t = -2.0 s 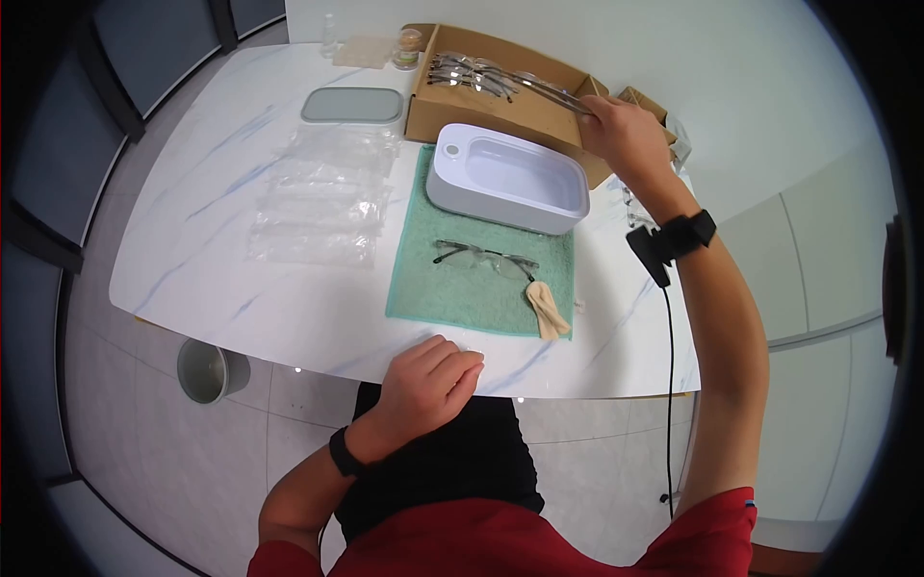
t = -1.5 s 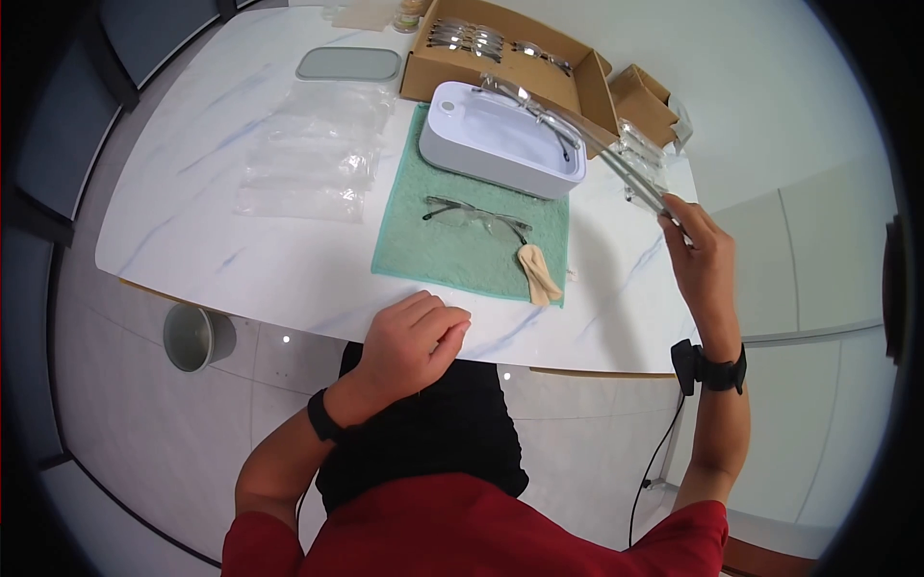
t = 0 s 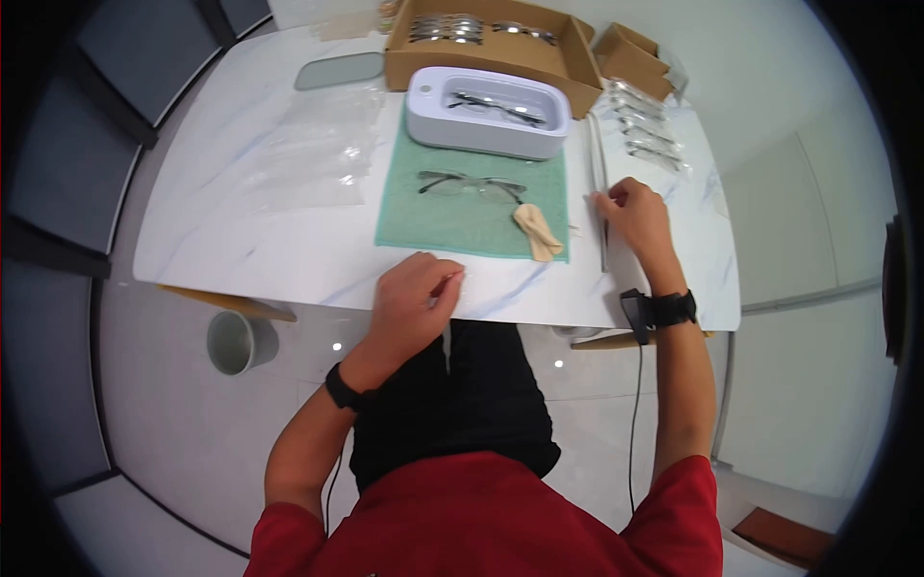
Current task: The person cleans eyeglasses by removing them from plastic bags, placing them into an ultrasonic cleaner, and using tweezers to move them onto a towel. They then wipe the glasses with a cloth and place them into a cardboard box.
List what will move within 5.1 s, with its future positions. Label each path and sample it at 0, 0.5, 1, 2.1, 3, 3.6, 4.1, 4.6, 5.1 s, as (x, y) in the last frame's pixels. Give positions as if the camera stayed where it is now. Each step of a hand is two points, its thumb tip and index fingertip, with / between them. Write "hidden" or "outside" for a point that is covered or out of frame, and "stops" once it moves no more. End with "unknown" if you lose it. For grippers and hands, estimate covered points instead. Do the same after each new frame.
rimless eyeglasses with dark arms: (472, 185) (472, 185) (472, 185) (479, 188) (446, 217) (432, 238) (419, 225) (443, 238) (449, 247)
small beige wiping cloth: (537, 231) (537, 231) (537, 231) (537, 231) (449, 230) (448, 215) (428, 269) (511, 190) (511, 190)
left hand: (455, 275)/(457, 273) (454, 273)/(452, 273) (458, 268)/(456, 266) (437, 201)/(430, 184) (421, 263)/(434, 260) (403, 285)/(417, 285) (394, 268)/(415, 269) (391, 282)/(402, 287) (387, 270)/(396, 266)
right hand: (599, 196)/(617, 200) (615, 188)/(612, 199) (620, 192)/(616, 199) (593, 223)/(600, 201) (475, 259)/(449, 242) (481, 228)/(457, 210) (422, 275)/(421, 263) (522, 194)/(517, 171) (500, 235)/(489, 224)

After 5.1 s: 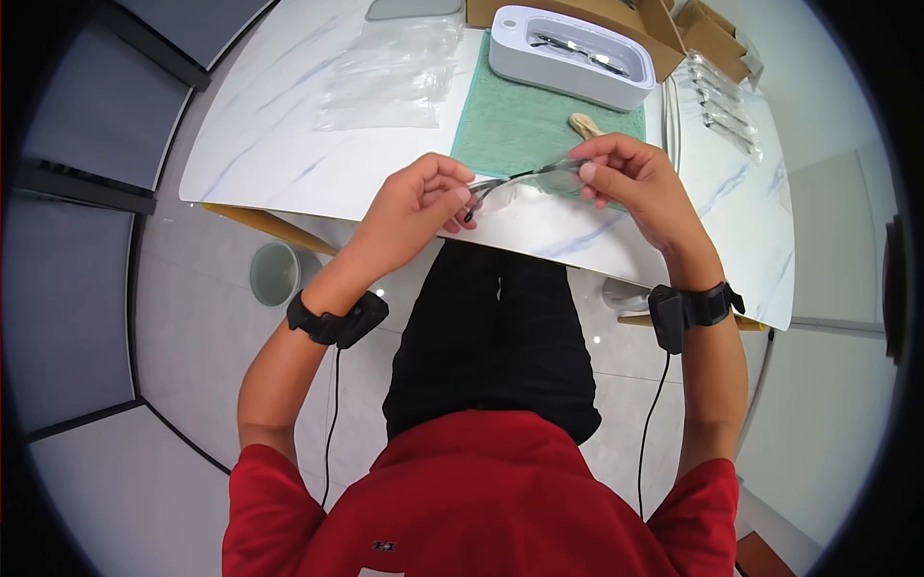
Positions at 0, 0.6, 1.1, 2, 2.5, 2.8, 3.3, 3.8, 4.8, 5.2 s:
rimless eyeglasses with dark arms: (527, 179) (535, 146) (520, 137) (406, 159) (428, 150) (463, 168) (539, 164) (618, 193) (733, 158) (730, 156)
clear plastic bag: (377, 115) (375, 110) (365, 117) (395, 163) (425, 153) (471, 179) (543, 173) (624, 203) (732, 161) (729, 157)
left hand: (462, 190)/(470, 189) (441, 116)/(405, 123) (412, 134)/(399, 142) (451, 180)/(437, 187) (461, 193)/(450, 190) (424, 165)/(414, 130) (484, 167)/(488, 159) (580, 196)/(579, 175) (538, 194)/(544, 175) (539, 193)/(540, 181)
right hand: (585, 170)/(573, 158) (601, 164)/(592, 154) (582, 163)/(578, 152) (458, 175)/(472, 164) (467, 169)/(483, 159) (521, 180)/(537, 170) (636, 174)/(621, 146) (689, 204)/(679, 191) (759, 166)/(760, 170) (753, 169)/(757, 177)

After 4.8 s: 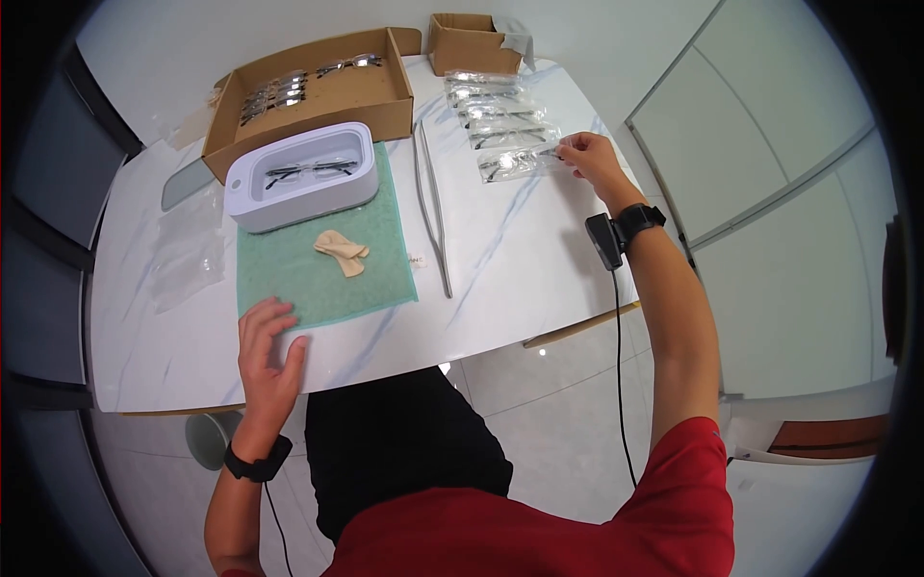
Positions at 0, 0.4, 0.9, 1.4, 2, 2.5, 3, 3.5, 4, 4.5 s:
left hand: (300, 340)/(293, 325) (300, 340)/(293, 331) (299, 341)/(295, 335) (301, 341)/(297, 337) (303, 341)/(299, 341) stops
right hand: (556, 149)/(560, 151) (554, 154)/(566, 157) (561, 150)/(574, 145) (563, 136)/(567, 135) (500, 173)/(504, 176) (485, 208)/(485, 202) (494, 227)/(496, 221) (499, 230)/(501, 227) stops

